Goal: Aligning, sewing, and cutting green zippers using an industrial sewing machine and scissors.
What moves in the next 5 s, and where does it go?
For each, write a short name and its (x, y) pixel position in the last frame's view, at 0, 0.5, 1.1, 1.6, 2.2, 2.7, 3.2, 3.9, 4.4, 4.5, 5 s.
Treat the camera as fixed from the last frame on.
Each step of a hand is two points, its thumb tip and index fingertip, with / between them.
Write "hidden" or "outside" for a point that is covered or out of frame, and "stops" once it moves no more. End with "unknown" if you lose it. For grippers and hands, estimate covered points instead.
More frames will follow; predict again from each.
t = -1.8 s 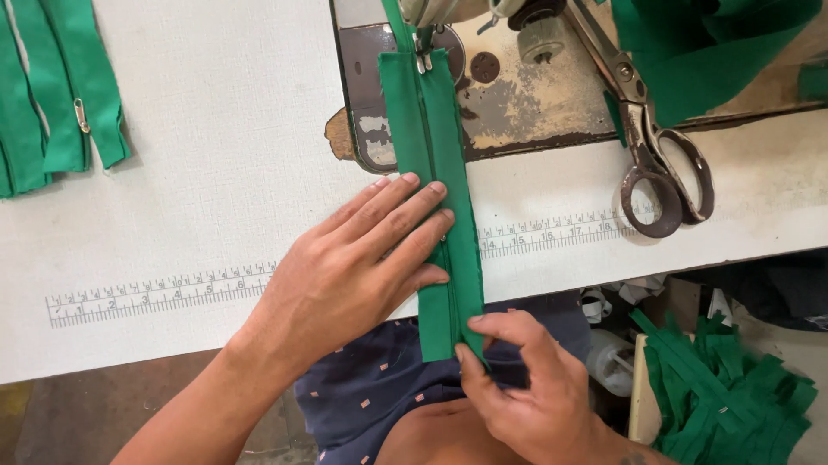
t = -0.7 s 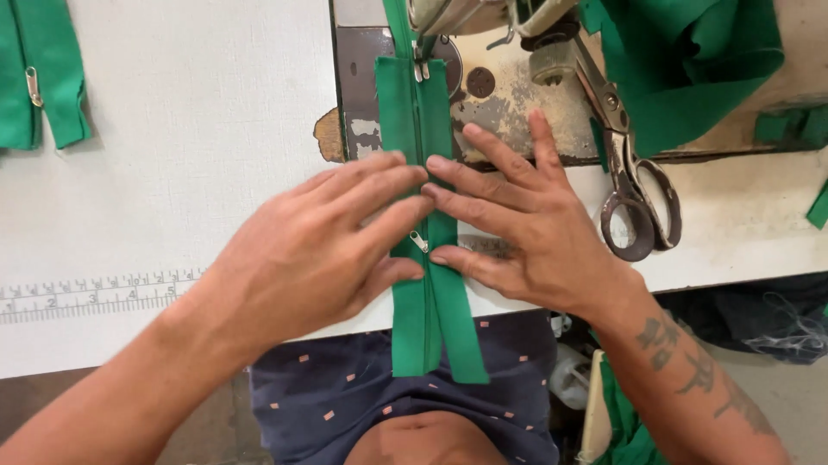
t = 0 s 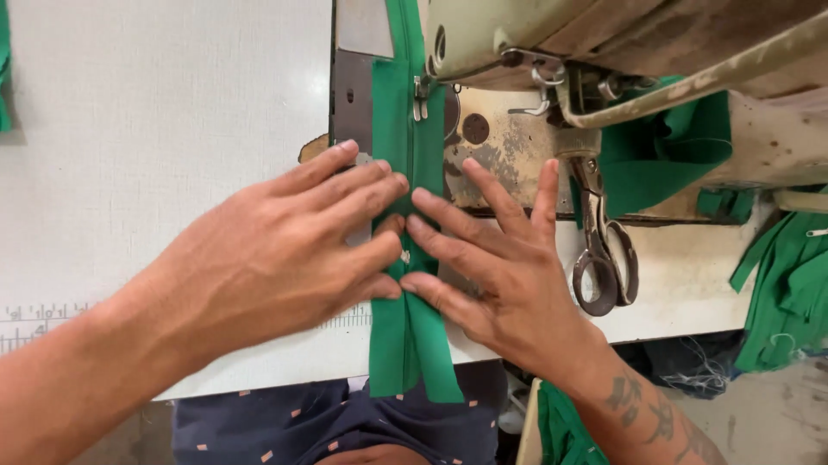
green zipper with sewn fabric side strips: (408, 226) (402, 171) (420, 166) (424, 167) (422, 166) (422, 167) (419, 167) (410, 144) (409, 108) (409, 105) (407, 78)
left hand: (396, 295)/(385, 234) (396, 234)/(387, 171) (409, 270)/(408, 208) (429, 282)/(433, 238) (432, 288)/(424, 242) (410, 291)/(420, 252) (400, 293)/(418, 248) (398, 291)/(405, 221) (398, 250)/(395, 185) (395, 241)/(394, 174) (374, 221)/(407, 163)
right hand: (411, 283)/(407, 224) (413, 226)/(405, 169) (403, 340)/(437, 304) (431, 334)/(436, 326) (421, 337)/(435, 336) (411, 348)/(421, 330) (412, 301)/(432, 236) (410, 289)/(411, 235) (418, 248)/(410, 194) (416, 238)/(409, 184) (413, 234)/(407, 184)

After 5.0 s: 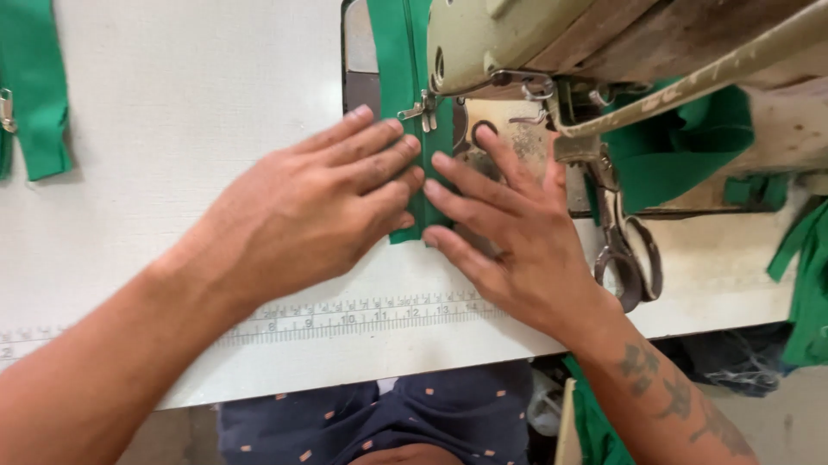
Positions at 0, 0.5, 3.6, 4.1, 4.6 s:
green zipper with sewn fabric side strips: (417, 93) (418, 96) outside (160, 329) (227, 341)
large metal scissors: (609, 213) (609, 213) hidden (608, 218) (544, 393)
left hand: (392, 230)/(421, 173) (413, 270)/(424, 218) outside (277, 283)/(278, 253) (357, 369)/(301, 284)
right hand: (431, 241)/(422, 194) (424, 283)/(427, 237) unknown

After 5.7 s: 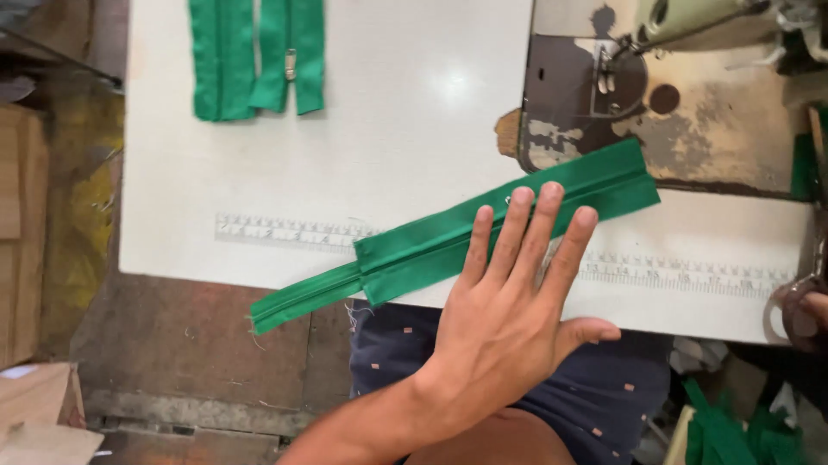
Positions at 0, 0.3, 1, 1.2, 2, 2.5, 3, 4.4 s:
green zipper with sewn fabric side strips: (498, 226) (492, 252) (415, 165) (412, 227) outside outside outside outside
left hand: (622, 334)/(588, 213) (492, 354)/(461, 260) (414, 228)/(412, 203) (318, 192)/(335, 195) outside outside outside outside

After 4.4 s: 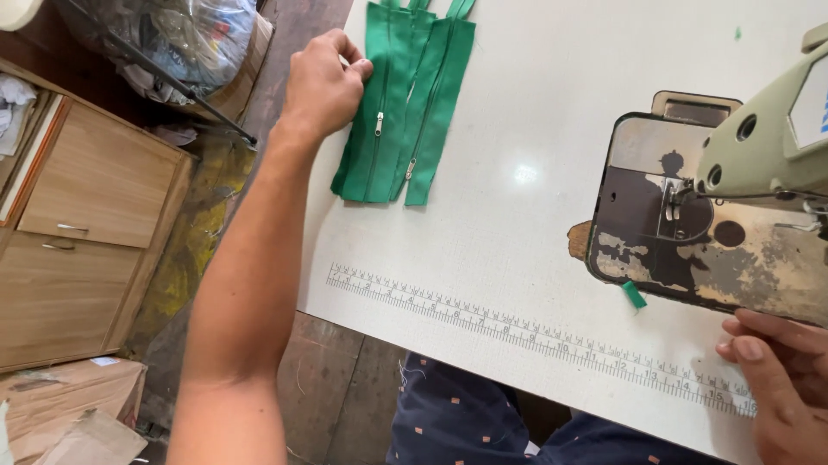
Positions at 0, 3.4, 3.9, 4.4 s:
green zipper with sewn fabric side strips: (380, 103) (394, 113) stops
left hand: (366, 64)/(359, 74) (627, 330)/(627, 289) (635, 343)/(638, 304) (644, 338)/(660, 322)

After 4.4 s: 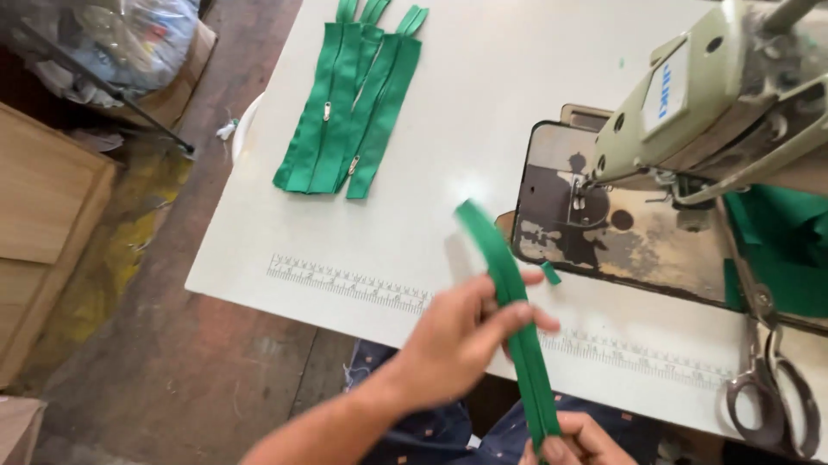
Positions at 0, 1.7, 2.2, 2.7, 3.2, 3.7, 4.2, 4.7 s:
narrow green zipper: (520, 329) (524, 256) (529, 265) stops
green fabric strip: hidden hidden hidden (793, 273) (601, 463) (565, 451) (559, 427) (557, 438)
left hand: (535, 308)/(550, 295) (526, 250)/(537, 178) unknown
right hand: (540, 425)/(527, 430) (541, 375)/(563, 308) outside (825, 297)/outside outside outside/(598, 434) (573, 429)/(576, 420) (550, 457)/(567, 427)

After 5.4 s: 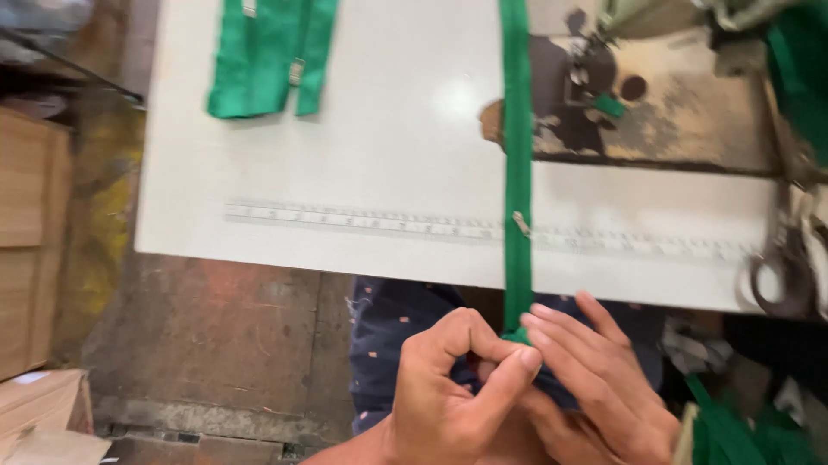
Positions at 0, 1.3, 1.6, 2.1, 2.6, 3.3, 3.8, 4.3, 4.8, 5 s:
narrow green zipper: (517, 155) (517, 155) (517, 155) (517, 155) (517, 155) (517, 155) (517, 155) (558, 167) (564, 159) (566, 158)
green fabric strip: (520, 340) (450, 235) (478, 217) (486, 200) (490, 191) (494, 184) (499, 188) (533, 237) (544, 228) (544, 227)
left hand: (526, 353)/(506, 376) (450, 69)/(417, 98) unknown
right hand: (523, 384)/(540, 340) (440, 373)/(432, 372) (470, 355)/(470, 365) (476, 315)/(476, 336) (480, 331)/(480, 357) (483, 327)/(482, 353) (487, 327)/(487, 354) (518, 384)/(525, 380) (541, 211)/(554, 130) (542, 207)/(555, 129)

